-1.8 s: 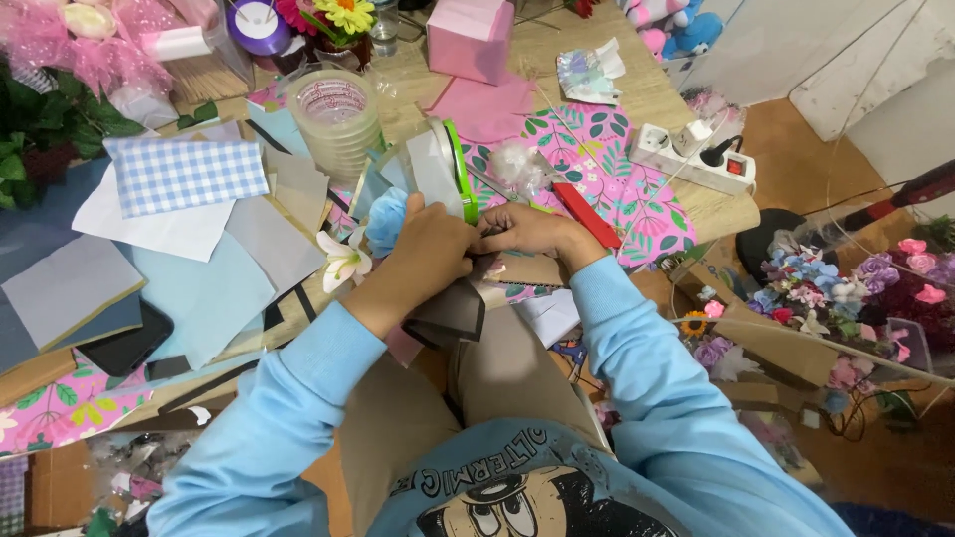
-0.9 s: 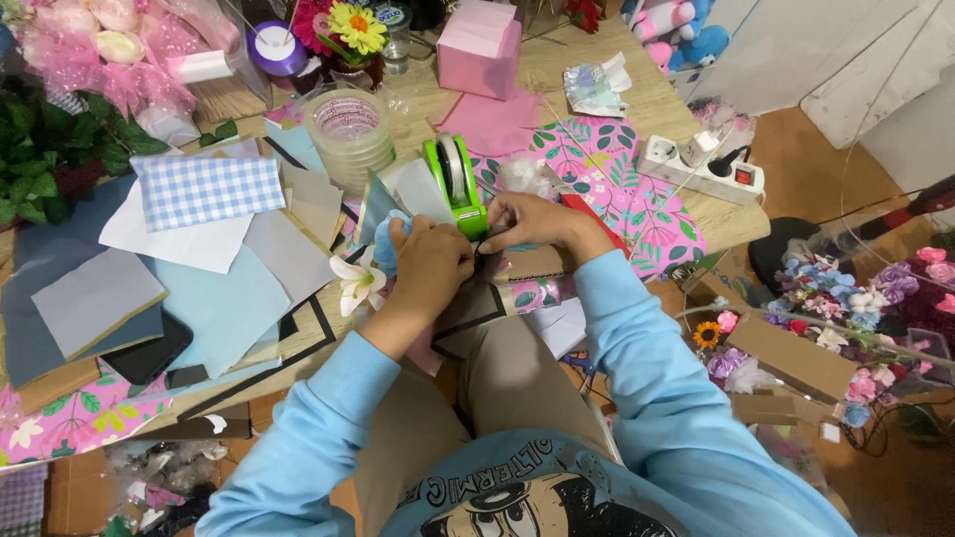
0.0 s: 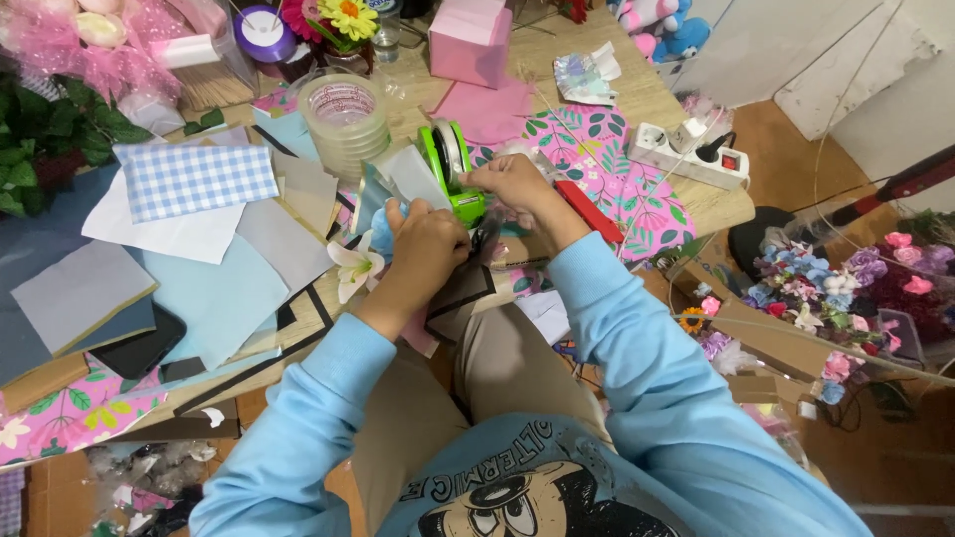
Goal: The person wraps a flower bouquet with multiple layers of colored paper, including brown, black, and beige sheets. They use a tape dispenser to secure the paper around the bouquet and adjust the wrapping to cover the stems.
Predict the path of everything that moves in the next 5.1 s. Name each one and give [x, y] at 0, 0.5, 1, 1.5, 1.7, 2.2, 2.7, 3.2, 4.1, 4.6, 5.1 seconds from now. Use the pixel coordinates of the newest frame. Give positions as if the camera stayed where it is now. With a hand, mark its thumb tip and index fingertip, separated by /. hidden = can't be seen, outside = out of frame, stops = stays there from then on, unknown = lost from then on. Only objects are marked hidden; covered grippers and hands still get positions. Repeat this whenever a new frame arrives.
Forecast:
left hand: [459, 246]/[460, 250] [467, 247]/[464, 248] [468, 238]/[467, 244] [465, 239]/[461, 250] [462, 245]/[464, 246] [463, 245]/[467, 244] [461, 247]/[465, 246] [466, 250]/[471, 246] [491, 251]/[474, 254] [557, 364]/[536, 365] [478, 252]/[472, 242]
right hand: [463, 180]/[476, 192] [494, 261]/[495, 266] [499, 291]/[496, 294] [489, 289]/[489, 291] [493, 294]/[492, 293] [485, 279]/[488, 284] [494, 280]/[497, 230] [496, 278]/[481, 231] [491, 257]/[489, 233] [493, 254]/[491, 233] [500, 269]/[497, 227]

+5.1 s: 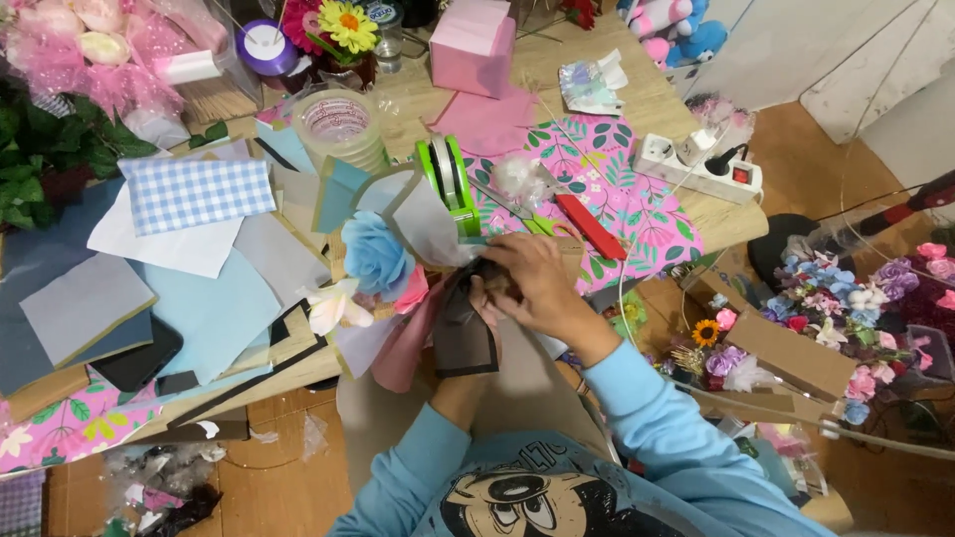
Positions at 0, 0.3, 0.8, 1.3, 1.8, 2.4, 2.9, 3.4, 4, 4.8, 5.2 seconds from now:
paper-wrapped flower bouquet: [413, 276] [412, 282] [415, 279] [416, 279] [416, 279] [412, 294] [361, 265] [391, 224] [411, 203] [457, 191] [458, 195]
left hand: [472, 268]/[468, 257] [477, 277]/[467, 266] [475, 279]/[456, 272] [485, 287]/[464, 267] [459, 303]/[460, 271] [455, 315]/[463, 284] [440, 310]/[436, 275] [415, 330]/[397, 300] [455, 283]/[421, 252] [462, 285]/[448, 261] [457, 286]/[447, 275]
right hand: [489, 290]/[485, 248] [474, 226]/[489, 228] [463, 226]/[474, 232] [465, 226]/[477, 230] [464, 228]/[478, 235] [468, 233]/[470, 230] [438, 317]/[439, 271] [459, 295]/[466, 252] [462, 275]/[465, 246] [472, 261]/[473, 263] [471, 275]/[471, 271]

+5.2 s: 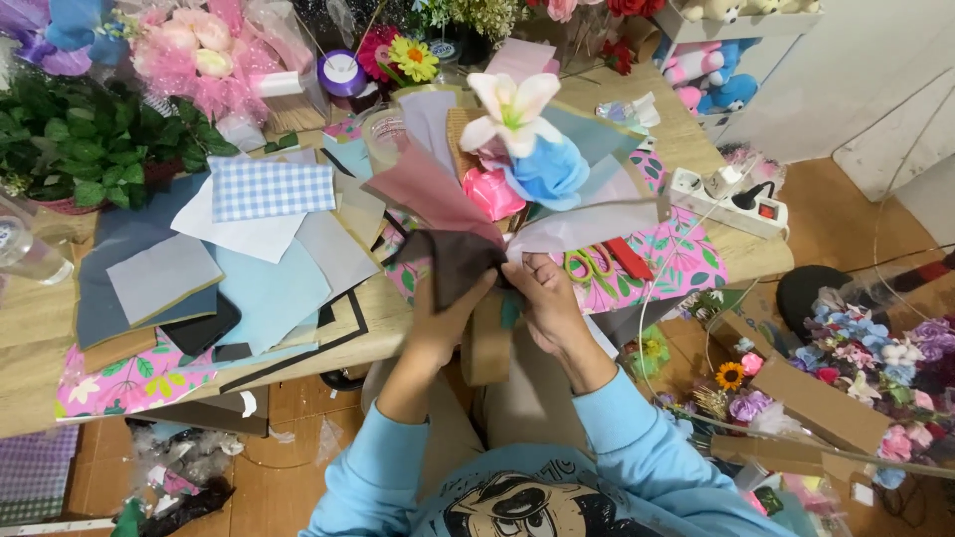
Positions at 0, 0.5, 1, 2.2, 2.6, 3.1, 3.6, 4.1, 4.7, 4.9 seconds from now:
paper-wrapped flower bouquet: [503, 194] [436, 193] [313, 219] [386, 232] [426, 247] [445, 254] [450, 254] stops
left hand: [498, 267]/[488, 262] [428, 292]/[428, 285] [368, 287]/[348, 276] [391, 303]/[366, 291] [424, 320]/[404, 299] [433, 332]/[437, 282] [432, 332]/[439, 266] [434, 334]/[441, 267] [439, 334]/[443, 275] [439, 335]/[443, 276]
right hand: [506, 269]/[506, 267] [510, 248]/[508, 237] [501, 217]/[506, 229] [505, 230]/[512, 220] [420, 258]/[416, 207] [453, 245]/[441, 195] [459, 256]/[452, 245] [459, 252]/[453, 238] [463, 246]/[455, 233] [465, 245]/[460, 203]

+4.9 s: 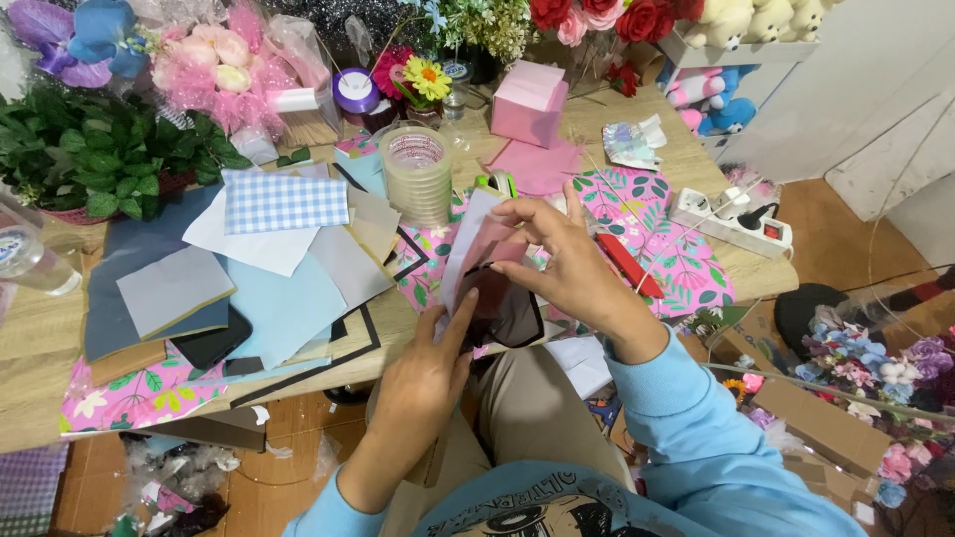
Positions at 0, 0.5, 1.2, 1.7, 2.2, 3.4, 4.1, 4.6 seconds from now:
paper-wrapped flower bouquet: [485, 273] [483, 274] [482, 277] [480, 280] [385, 255] [457, 210] [477, 200] [505, 194]
left hand: [465, 353]/[471, 294] [464, 354]/[471, 296] [466, 358]/[471, 298] [462, 365]/[463, 306] [390, 342]/[331, 302] [487, 249]/[449, 251] [471, 271]/[455, 258] [360, 261]/[360, 233]
right hand: [498, 265]/[494, 223] [497, 260]/[488, 264] [486, 270]/[477, 267] [499, 259]/[493, 209] [597, 240]/[598, 222] [478, 253]/[483, 234] [484, 258]/[494, 257] [496, 242]/[502, 225]

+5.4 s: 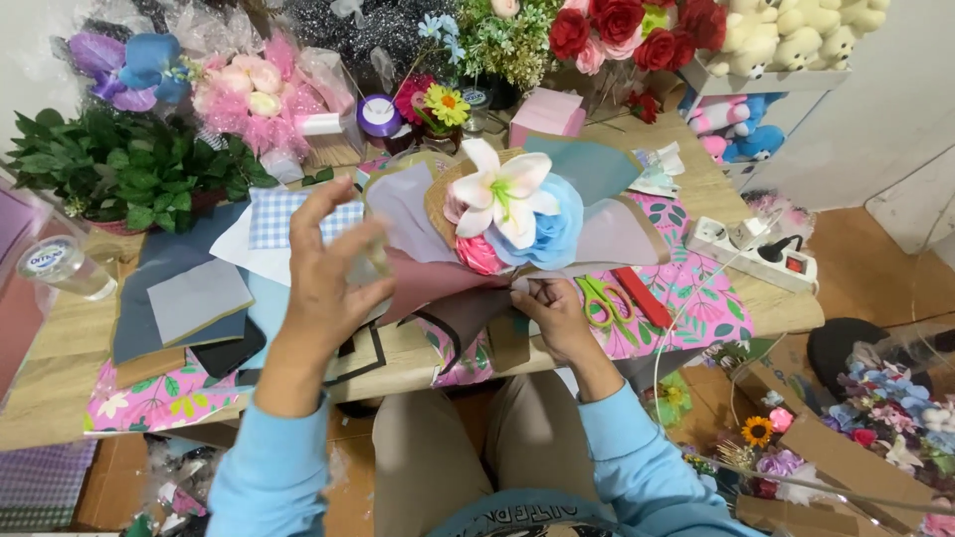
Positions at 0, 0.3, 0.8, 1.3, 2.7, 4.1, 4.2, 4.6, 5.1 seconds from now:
paper-wrapped flower bouquet: [495, 242] [474, 254] [475, 271] [481, 262] [478, 207] [504, 166] [485, 159] [432, 163] [426, 160]
bunch of light blue, grey and gingham paper sheets: [272, 286] [272, 286] [272, 286] [272, 286] [272, 286] [272, 286] [174, 298] [101, 264] [88, 234]
left hand: [399, 262]/[375, 222] [377, 267]/[425, 271] [379, 284]/[431, 292] [375, 288]/[392, 285] [493, 297]/[477, 276] [360, 348]/[334, 314] [345, 344]/[324, 308] [250, 323]/[198, 314] [272, 340]/[231, 318]
right hand: [516, 296]/[518, 277] [504, 296]/[508, 284] [510, 300]/[514, 291] [513, 297]/[514, 283] [504, 264]/[510, 250] [497, 260]/[523, 232] [479, 251]/[502, 224] [446, 241]/[465, 217] [432, 256]/[468, 218]

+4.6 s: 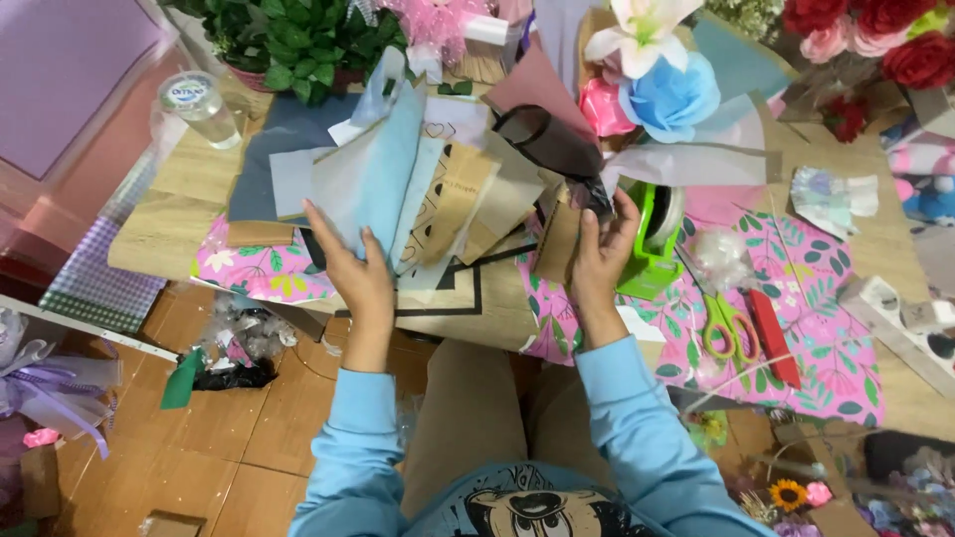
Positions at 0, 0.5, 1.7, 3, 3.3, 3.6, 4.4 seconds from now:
bunch of light blue, grey and gingham paper sheets: [376, 176] [373, 152] [362, 149] [326, 159] [329, 154] [341, 153] [354, 156]
brown printed paper sheet: [452, 201] [452, 201] [411, 169] hidden hidden hidden hidden
pale pink gold-edged paper sheet: [458, 122] [458, 122] [458, 122] [387, 116] [393, 112] [409, 108] [419, 115]
left hand: [364, 229]/[321, 204] [377, 252]/[349, 218] [390, 244]/[341, 205] [364, 240]/[306, 220] [363, 237]/[307, 221] [368, 239]/[314, 216] [373, 239]/[321, 211]
right hand: [593, 211]/[624, 192] [574, 224]/[633, 195] [417, 259]/[408, 223] [448, 217]/[464, 190] [433, 213]/[454, 178] [429, 217]/[431, 186] [457, 227]/[476, 191]

